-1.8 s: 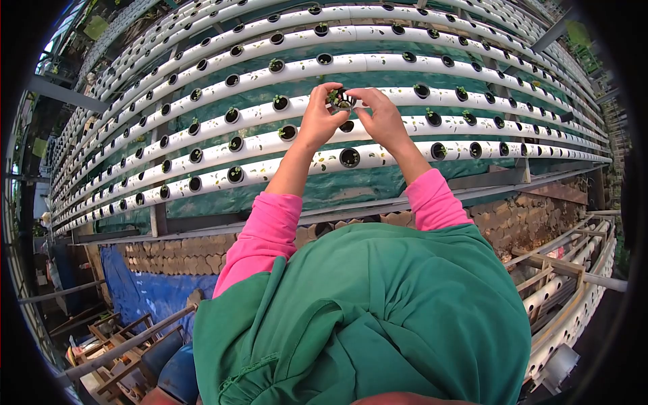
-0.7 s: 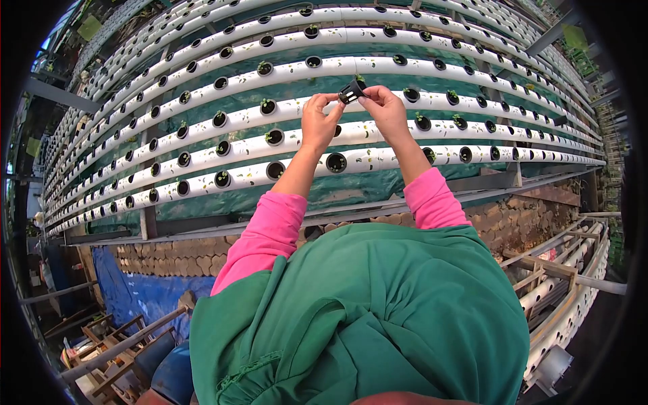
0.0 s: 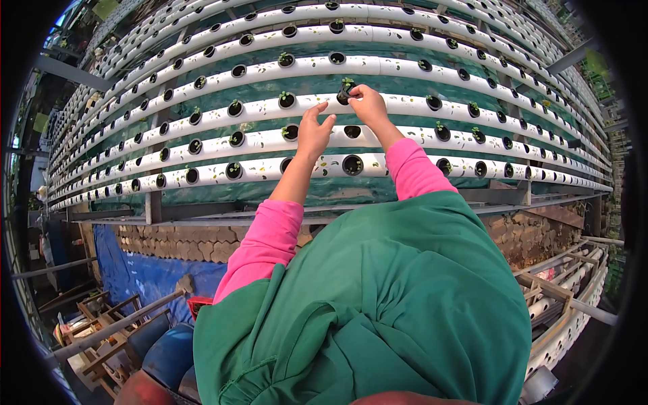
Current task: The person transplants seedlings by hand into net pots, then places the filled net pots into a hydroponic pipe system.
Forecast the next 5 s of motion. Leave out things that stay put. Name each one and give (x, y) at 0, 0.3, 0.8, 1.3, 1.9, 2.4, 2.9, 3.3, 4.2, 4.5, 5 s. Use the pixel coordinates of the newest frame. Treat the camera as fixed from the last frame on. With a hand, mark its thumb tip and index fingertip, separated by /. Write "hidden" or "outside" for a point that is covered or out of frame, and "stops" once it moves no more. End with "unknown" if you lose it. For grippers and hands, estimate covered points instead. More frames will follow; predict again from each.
black net pot with seedling: (352, 132) (352, 132) (353, 145) (328, 97) (335, 98) (335, 99) (350, 118) (352, 128) hidden hidden (346, 130)
left hand: (334, 116)/(325, 103) (335, 125)/(328, 111) (341, 130)/(342, 116) (330, 97)/(330, 94) (334, 96)/(333, 96) (337, 97)/(337, 96) (355, 131)/(350, 114) (345, 134)/(338, 115) (252, 137)/(249, 125) (252, 141)/(248, 131) (259, 107)/(256, 98)
right hand: (349, 100)/(353, 93) (351, 107)/(353, 99) (359, 140)/(362, 140) (360, 100)/(359, 104) (345, 117)/(351, 112) (349, 115)/(354, 111) (359, 133)/(355, 124) (360, 139)/(359, 132) (319, 140)/(321, 133) (322, 134)/(323, 129) (318, 102)/(320, 99)

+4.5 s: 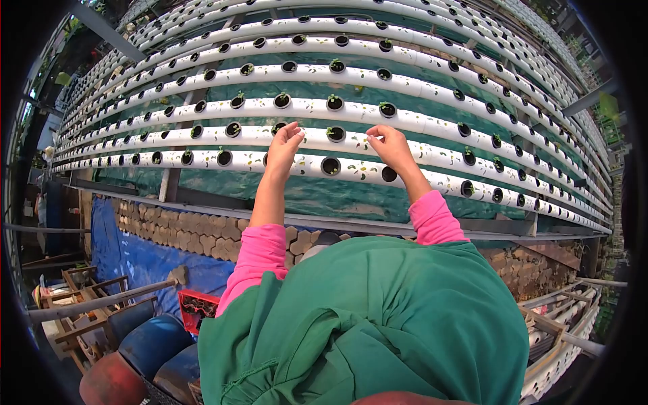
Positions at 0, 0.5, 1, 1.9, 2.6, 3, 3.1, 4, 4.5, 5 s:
black net pot with seedling: (342, 40) (342, 40) (342, 40) (335, 23) (319, 13) (322, 20) (321, 20) (342, 40) stops
black net pot: (340, 19) (340, 19) (340, 19) (340, 19) (340, 19) (340, 19) (340, 19) (340, 19) (328, 9) (325, 1)
small green seedling: hidden hidden (336, 53) hidden (325, 33) (327, 35) (325, 32) (335, 34) (330, 31) (328, 31)
left hand: (302, 132)/(297, 123) (313, 102)/(308, 94) (312, 46)/(308, 42) (319, 29)/(319, 20) (319, 14)/(316, 9) (323, 23)/(317, 15) (325, 28)/(319, 18) (331, 49)/(327, 36) stops
right hand: (370, 139)/(371, 135) (370, 109)/(370, 107) (341, 53)/(344, 51) (335, 24)/(337, 18) (320, 28)/(328, 28) (330, 32)/(334, 27) (333, 27)/(335, 20) (349, 27)/(345, 26) (345, 28)/(341, 28) (347, 19)/(343, 17)

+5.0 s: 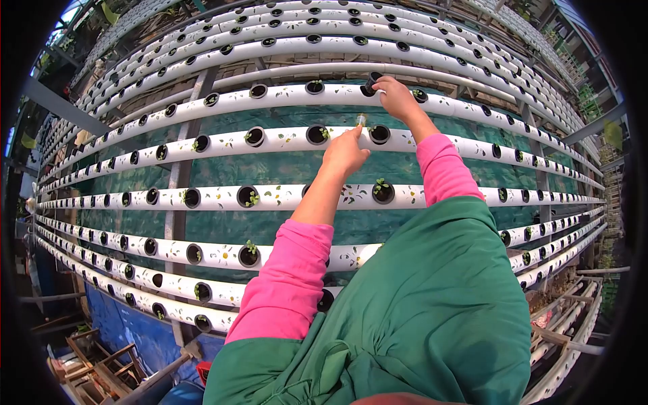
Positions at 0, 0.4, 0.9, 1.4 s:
black net pot: (373, 82) (373, 77) (402, 122) (444, 203)
left hand: (366, 153)/(358, 127) (366, 152)/(357, 126) (370, 150)/(355, 121) (427, 208)/(420, 176)
right hand: (383, 92)/(374, 87) (385, 92)/(375, 83) (417, 145)/(406, 132) (454, 237)/(442, 229)

